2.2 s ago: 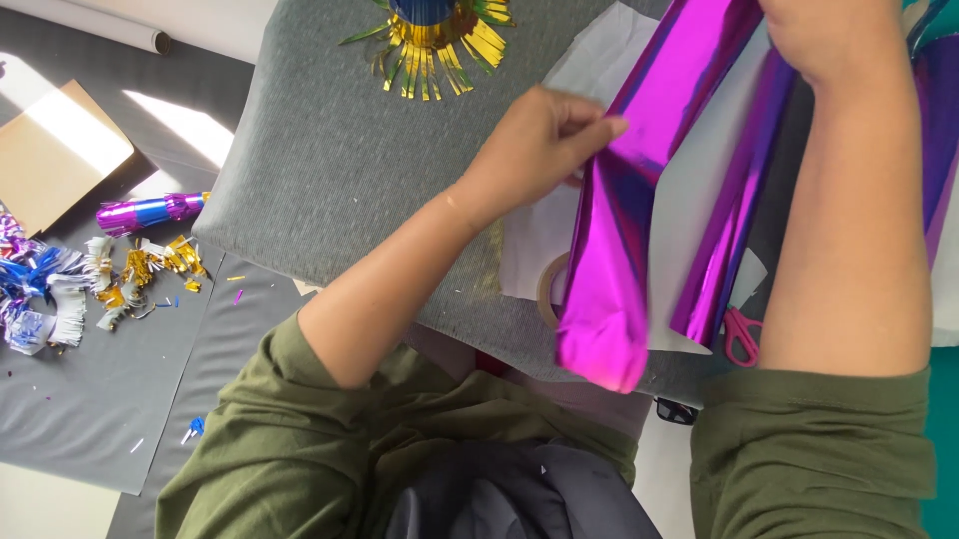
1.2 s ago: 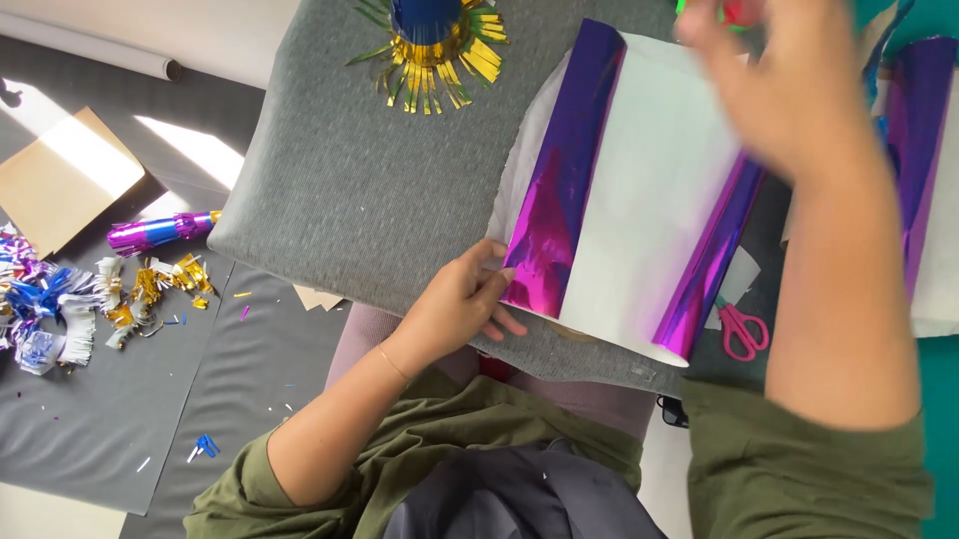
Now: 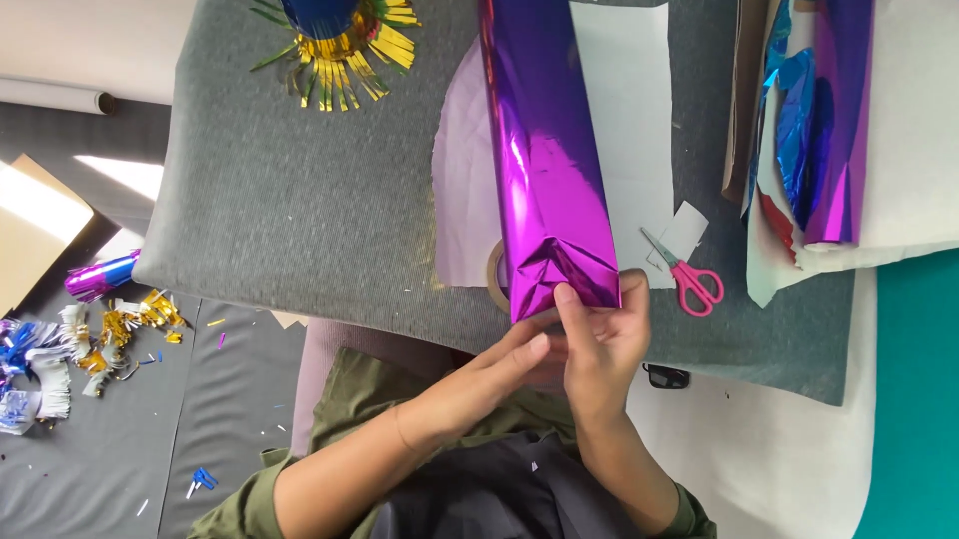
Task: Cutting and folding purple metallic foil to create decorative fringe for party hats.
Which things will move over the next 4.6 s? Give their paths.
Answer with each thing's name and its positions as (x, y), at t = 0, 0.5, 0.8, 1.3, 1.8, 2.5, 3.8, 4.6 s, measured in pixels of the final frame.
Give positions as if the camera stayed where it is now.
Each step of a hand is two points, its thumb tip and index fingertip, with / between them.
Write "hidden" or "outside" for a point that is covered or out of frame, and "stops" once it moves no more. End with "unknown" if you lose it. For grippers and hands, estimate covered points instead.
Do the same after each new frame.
purple metallic foil sheet: (548, 157) (515, 151) (497, 156) (479, 161) (469, 169) stops
pink-handled scissors: (685, 275) (685, 275) (685, 275) (685, 275) (703, 285) (567, 389) (557, 374) (552, 370)
left hand: (564, 331)/(568, 315) (553, 271)/(588, 298) (544, 281)/(558, 296) (526, 282)/(558, 270) (512, 278)/(540, 270) (509, 274)/(536, 264) (528, 291)/(539, 288) (532, 302)/(535, 341)
right hand: (564, 291)/(597, 298) (538, 300)/(601, 272) (570, 298)/(590, 279) (561, 304)/(557, 308) (699, 321)/(702, 297) (572, 412)/(551, 375) (566, 396)/(534, 360) (557, 393)/(529, 353)

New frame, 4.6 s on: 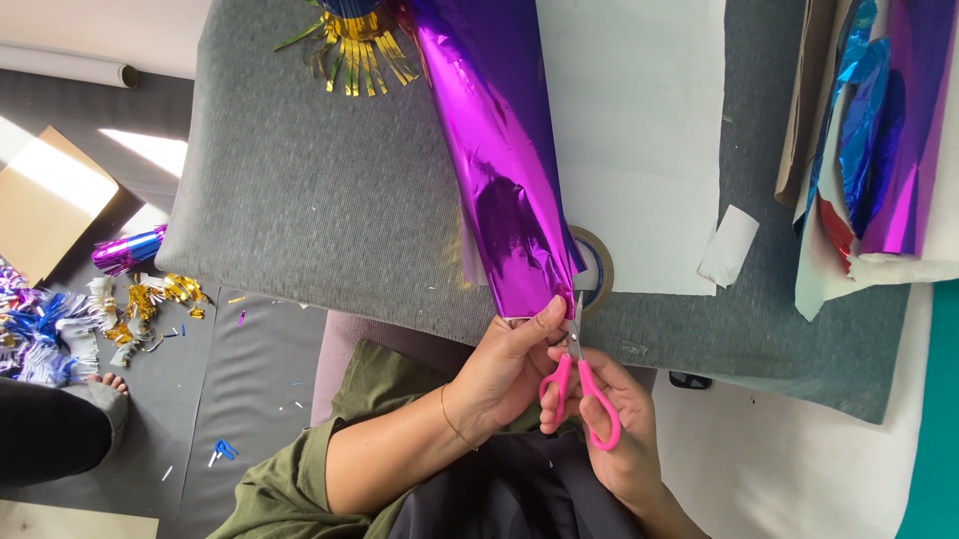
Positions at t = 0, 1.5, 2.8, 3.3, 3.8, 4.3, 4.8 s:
purple metallic foil sheet: (498, 157) (502, 163) (563, 176) (540, 147) (463, 205) (435, 229) (432, 238)
pink-handled scissors: (578, 374) (575, 369) (587, 381) (592, 396) (659, 421) stops
left hand: (560, 302)/(561, 343) (561, 316)/(586, 338) (526, 440)/(535, 426) (565, 277)/(562, 279) (594, 356)/(593, 353) (595, 369)/(592, 360) (599, 383)/(590, 372)
right hand: (583, 399)/(553, 353) (571, 389)/(570, 372) (571, 396)/(596, 372) (575, 421)/(597, 393) (648, 451)/(654, 423) (654, 440)/(663, 419) (658, 447)/(665, 424)

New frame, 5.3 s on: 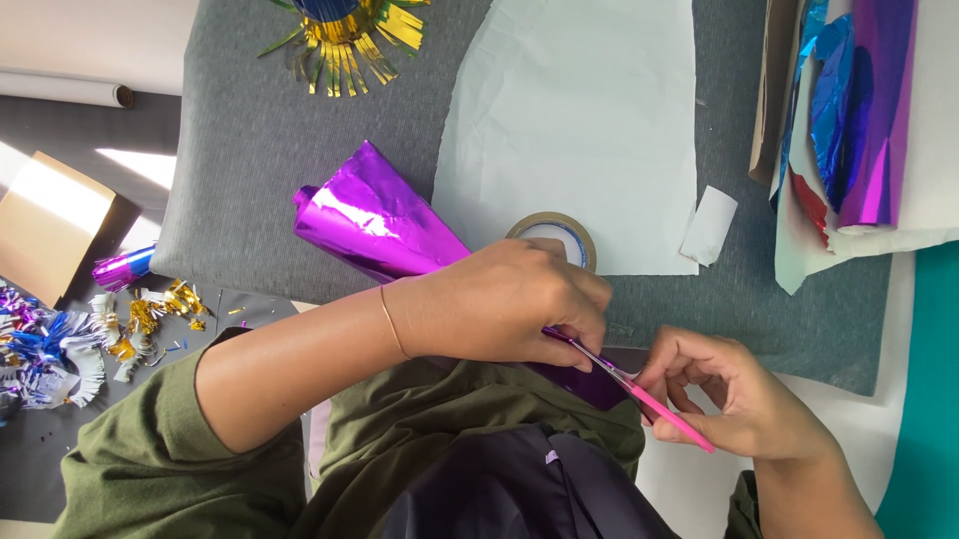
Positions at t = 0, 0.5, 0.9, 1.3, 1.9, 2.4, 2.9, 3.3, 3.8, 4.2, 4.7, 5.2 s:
purple metallic foil sheet: (412, 237) (389, 258) (407, 230) (384, 240) (407, 233) (417, 239) (530, 325) (529, 330) (536, 344) (544, 346) (542, 327) (542, 331)
pink-handled scissors: (640, 394) (633, 393) (648, 381) (658, 374) (659, 374) (652, 373) (663, 362) (673, 362) (659, 364) (668, 362) stops
left hand: (584, 369)/(576, 360) (580, 366)/(579, 362) (554, 352)/(560, 307) (559, 318)/(552, 312) (575, 337)/(574, 325) (585, 345)/(579, 332) (569, 322)/(556, 303) (577, 329)/(569, 313) (582, 337)/(568, 326) (585, 338)/(571, 321) (569, 323)/(565, 297) (581, 320)/(574, 304)
right hand: (642, 426)/(647, 402) (635, 424)/(643, 401) (646, 411)/(653, 386) (655, 404)/(661, 377) (659, 405)/(664, 374) (645, 402)/(651, 373) (665, 393)/(662, 363) (677, 399)/(672, 364) (660, 399)/(666, 369) (668, 402)/(672, 366) (663, 388)/(679, 364) (664, 392)/(685, 368)

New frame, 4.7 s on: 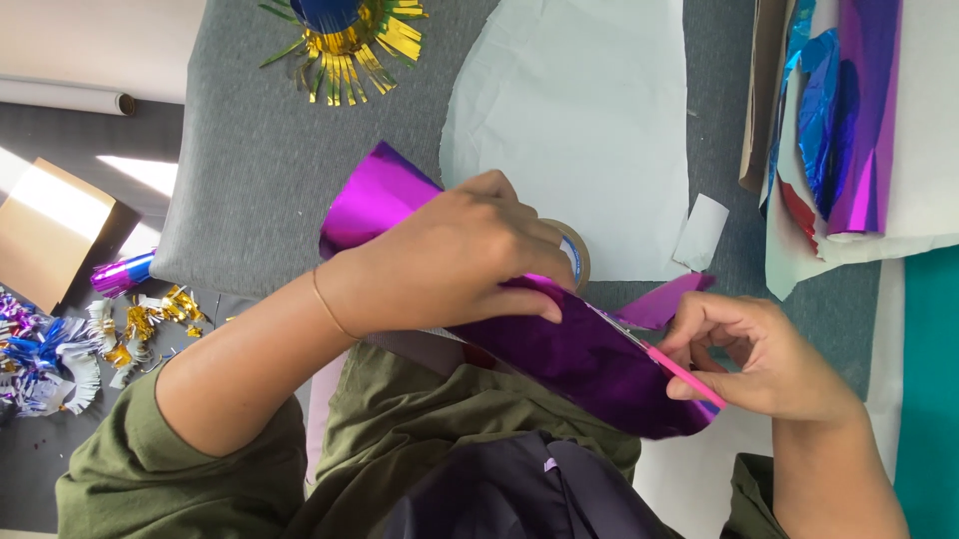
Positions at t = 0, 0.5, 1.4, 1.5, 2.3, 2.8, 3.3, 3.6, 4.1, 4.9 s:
purple metallic foil sheet: (539, 329) (539, 333) (548, 347) (547, 347) (655, 284) (541, 282) (745, 26) (898, 81) (634, 220) (643, 223)
pink-handled scissors: (664, 361) (666, 361) (654, 357) (650, 357) (836, 261) (747, 278) (874, 229) (908, 216) (685, 337) (682, 351)
left hand: (566, 326)/(562, 300) (577, 323)/(570, 306) (592, 333)/(579, 324) (590, 335)/(581, 324) (689, 96)/(610, 136) (611, 228)/(583, 200) (663, 44)/(639, 50) (719, 25)/(693, 84) (596, 253)/(604, 250) (618, 254)/(597, 264)
right hand: (659, 391)/(674, 368) (660, 395)/(680, 371) (650, 388)/(668, 367) (648, 394)/(665, 365) (812, 335)/(830, 255) (749, 324)/(756, 279) outside/(953, 124) (873, 224)/(859, 231) (688, 345)/(726, 305) (689, 372)/(718, 345)

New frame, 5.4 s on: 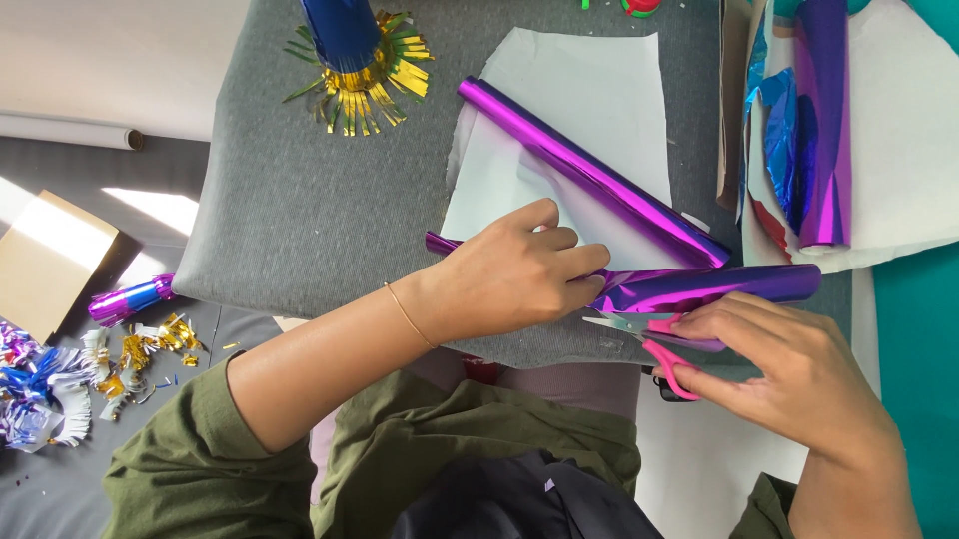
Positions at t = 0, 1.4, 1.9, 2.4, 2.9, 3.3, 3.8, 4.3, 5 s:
purple metallic foil sheet: (622, 240) (612, 227) (604, 224) (610, 223) (619, 224) stops
pink-handled scissors: (659, 343) (647, 333) (643, 328) (640, 332) (635, 331) (643, 319) stops
left hand: (582, 260)/(569, 282) (577, 257)/(573, 274) (571, 258)/(564, 272) (571, 260)/(546, 285) (569, 253)/(553, 293) (545, 239)/(549, 259) (555, 229)/(536, 258) (553, 232)/(534, 267) (558, 280)/(562, 261)
right hand: (661, 361)/(675, 332) (647, 350)/(666, 333) (649, 354)/(664, 330) (639, 348)/(653, 331) (632, 342)/(655, 329) (650, 339)/(663, 328) (648, 345)/(661, 328) (641, 341)/(650, 327) (649, 340)/(657, 322)

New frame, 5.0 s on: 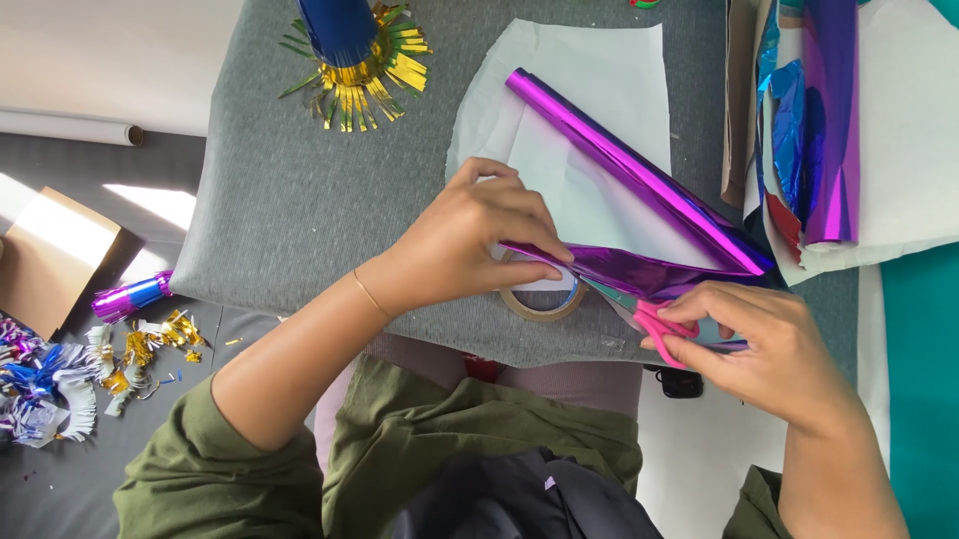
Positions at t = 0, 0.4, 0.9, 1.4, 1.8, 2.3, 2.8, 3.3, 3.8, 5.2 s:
purple metallic foil sheet: (622, 217) (623, 217) (620, 210) (617, 210) (622, 208) (622, 203) (624, 204) (624, 200) (608, 202) (954, 74)
pink-handled scissors: (647, 317) (639, 313) (630, 310) (623, 306) (622, 304) (609, 302) (605, 296) (601, 294) (689, 145) (632, 120)
purple foil strip with white backing: hidden hidden hidden hidden hidden hidden hidden hidden (611, 285) (444, 193)
left hand: (560, 280)/(564, 260) (567, 275)/(571, 265) (567, 278)/(570, 270) (574, 287)/(577, 276) (577, 285)/(581, 277) (579, 287)/(586, 279) (580, 288)/(588, 277) (579, 291)/(585, 281) (498, 305)/(513, 297) (331, 237)/(338, 227)
right hand: (652, 341)/(660, 323) (642, 333)/(653, 318) (632, 332)/(643, 314) (625, 327)/(638, 310) (626, 318)/(634, 312) (611, 319)/(624, 307) (607, 313)/(619, 303) (605, 314)/(616, 303) (681, 171)/(691, 159) outside

